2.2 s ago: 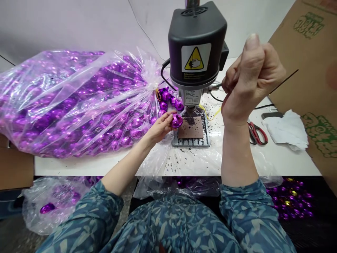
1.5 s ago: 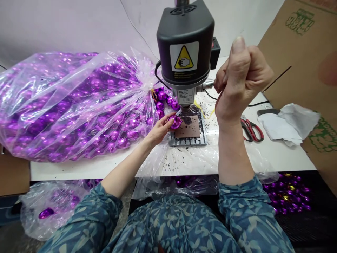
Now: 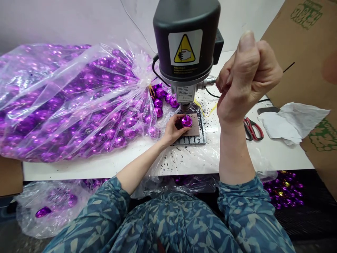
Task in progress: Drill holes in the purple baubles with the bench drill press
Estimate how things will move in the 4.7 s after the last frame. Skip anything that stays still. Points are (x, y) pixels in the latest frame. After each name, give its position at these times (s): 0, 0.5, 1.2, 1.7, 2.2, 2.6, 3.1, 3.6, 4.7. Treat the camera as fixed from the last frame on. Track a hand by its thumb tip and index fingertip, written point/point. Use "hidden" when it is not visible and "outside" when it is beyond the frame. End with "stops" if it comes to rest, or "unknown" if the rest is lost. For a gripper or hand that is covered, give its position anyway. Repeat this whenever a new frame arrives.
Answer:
purple bauble: (186, 122) (187, 122) (186, 122) (191, 164) hidden hidden hidden hidden hidden
purple bauble: (174, 103) (174, 103) (174, 103) (174, 103) (174, 103) (174, 103) (173, 115) (182, 119) (186, 122)
drill press feed lever: (219, 82) (215, 88) (214, 94) (217, 75) (217, 77) (217, 75) (219, 78) (220, 79) (216, 88)
left hand: (191, 127)/(185, 116) (191, 128)/(185, 116) (191, 128)/(185, 116) (191, 176)/(197, 166) (180, 193)/(192, 192) (175, 107)/(178, 99) (170, 110)/(171, 107) (183, 122)/(179, 113) (190, 128)/(184, 116)
right hand: (277, 32)/(238, 81) (239, 77)/(231, 105) (227, 97)/(227, 116) (254, 3)/(240, 54) (254, 6)/(241, 56) (254, 5)/(238, 61) (255, 15)/(237, 67) (263, 14)/(240, 70) (240, 75)/(232, 104)

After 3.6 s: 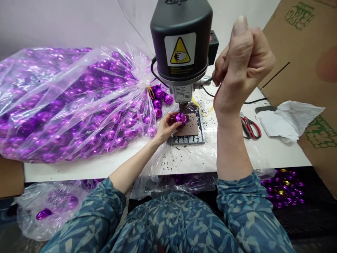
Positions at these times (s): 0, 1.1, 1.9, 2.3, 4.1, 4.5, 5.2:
purple bauble: (181, 119) (185, 121) (185, 121) (181, 126) hidden hidden hidden
drill press feed lever: (214, 78) (211, 87) (212, 81) (211, 73) (213, 71) (216, 67) (219, 62)
left hand: (182, 122)/(178, 113) (189, 127)/(183, 116) (189, 127)/(183, 116) (187, 131)/(179, 120) (190, 207)/(185, 208) outside outside/(191, 221)
right hand: (248, 19)/(233, 69) (233, 74)/(228, 103) (235, 46)/(226, 92) (236, 9)/(233, 50) (239, 5)/(230, 37) outside/(228, 44) outside/(226, 35)

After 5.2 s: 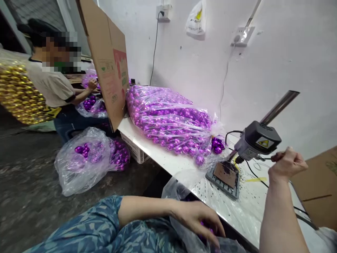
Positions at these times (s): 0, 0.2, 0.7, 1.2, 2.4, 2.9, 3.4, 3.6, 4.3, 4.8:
purple bauble: hidden hidden hidden hidden hidden hidden hidden (209, 156) (220, 165) (225, 168)
large clear bag of purple baubles: (168, 123) (168, 123) (166, 118) (164, 109) (184, 115) (192, 118) (211, 130) stops
left hand: (215, 249)/(219, 238) (184, 163)/(186, 158) (162, 134)/(150, 127) (169, 122)/(170, 120) (203, 171)/(217, 164) (196, 160)/(200, 165) (201, 162)/(202, 157) (210, 163)/(212, 160) (220, 161)/(218, 160) (227, 170)/(221, 164)
right hand: (293, 142)/(281, 152) (288, 145)/(282, 157) (285, 148)/(283, 161) (287, 146)/(285, 163) (288, 149)/(284, 162) (291, 151)/(283, 163) (291, 150)/(284, 163) (292, 150)/(283, 163) (292, 152)/(282, 163) (291, 153)/(282, 164)

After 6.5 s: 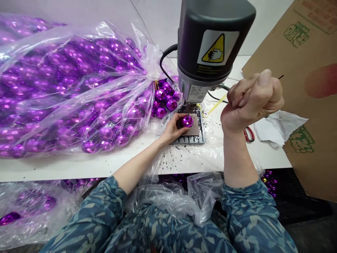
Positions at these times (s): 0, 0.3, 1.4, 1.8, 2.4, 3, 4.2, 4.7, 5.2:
purple bauble: (187, 122) (187, 121) (182, 173) hidden hidden hidden hidden hidden hidden
purple bauble: hidden hidden hidden hidden (170, 113) (181, 119) (187, 121) stops
drill press feed lever: (230, 90) (228, 92) (231, 86) (233, 83) (233, 84) (234, 84) (231, 91) (227, 93) (225, 97)
left hand: (189, 128)/(186, 116) (189, 128)/(186, 116) (184, 183)/(186, 171) (170, 116)/(174, 112) (168, 111)/(171, 108) (182, 122)/(180, 112) (189, 126)/(186, 115) stops
right hand: (274, 72)/(250, 105) (259, 87)/(247, 112) (288, 48)/(257, 80) (277, 42)/(256, 82) (283, 44)/(250, 88) (285, 47)/(252, 88) (280, 72)/(247, 104) (252, 90)/(241, 111) (247, 97)/(235, 118)

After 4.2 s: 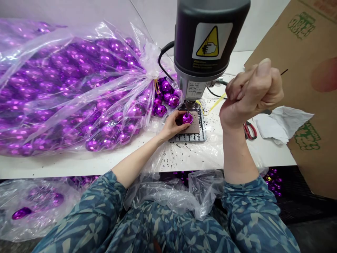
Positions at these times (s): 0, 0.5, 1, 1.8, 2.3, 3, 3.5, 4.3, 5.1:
purple bauble: hidden hidden hidden (172, 100) (172, 100) (174, 98) (174, 108) (187, 116) (190, 119)
drill press feed lever: (228, 85) (225, 88) (224, 92) (232, 76) (234, 74) (235, 74) (235, 75) (237, 78) (230, 84)
open clear plastic bag: (176, 192) (176, 192) (176, 192) (176, 192) (186, 207) (179, 198) stops
left hand: (190, 124)/(186, 113) (190, 124)/(186, 113) (190, 124)/(186, 113) (185, 185)/(187, 176) (214, 207)/(221, 206) (177, 101)/(177, 95) (171, 104)/(170, 102) (186, 121)/(184, 109) (191, 126)/(187, 113)
right hand: (276, 62)/(246, 98) (249, 83)/(240, 106) (244, 91)/(234, 113) (294, 20)/(255, 69) (285, 19)/(252, 73) (293, 16)/(253, 74) (289, 21)/(252, 74) (303, 24)/(252, 73) (266, 62)/(245, 100)

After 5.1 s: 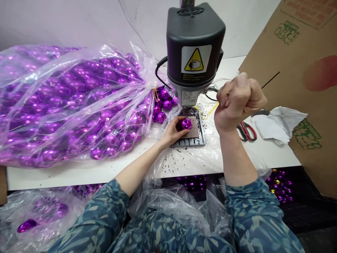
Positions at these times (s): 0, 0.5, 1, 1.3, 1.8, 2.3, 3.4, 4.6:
purple bauble: (186, 124) (185, 124) (185, 125) (180, 142) hidden hidden hidden hidden
purple bauble: (161, 117) (161, 117) (161, 117) (161, 117) (161, 117) (168, 113) (182, 120) (186, 125)
drill press feed lever: (218, 91) (216, 95) (216, 98) (219, 86) (218, 84) (220, 85) (220, 87) (216, 95)
left hand: (190, 130)/(186, 119) (190, 130)/(185, 118) (190, 130)/(185, 118) (189, 144)/(183, 134) (168, 130)/(172, 127) (160, 117)/(163, 108) (182, 121)/(181, 114) (189, 130)/(184, 119)
right hand: (243, 73)/(235, 105) (230, 97)/(227, 115) (228, 99)/(226, 117) (255, 38)/(242, 77) (253, 42)/(239, 81) (254, 46)/(236, 84) (258, 50)/(238, 85) (234, 96)/(229, 114)

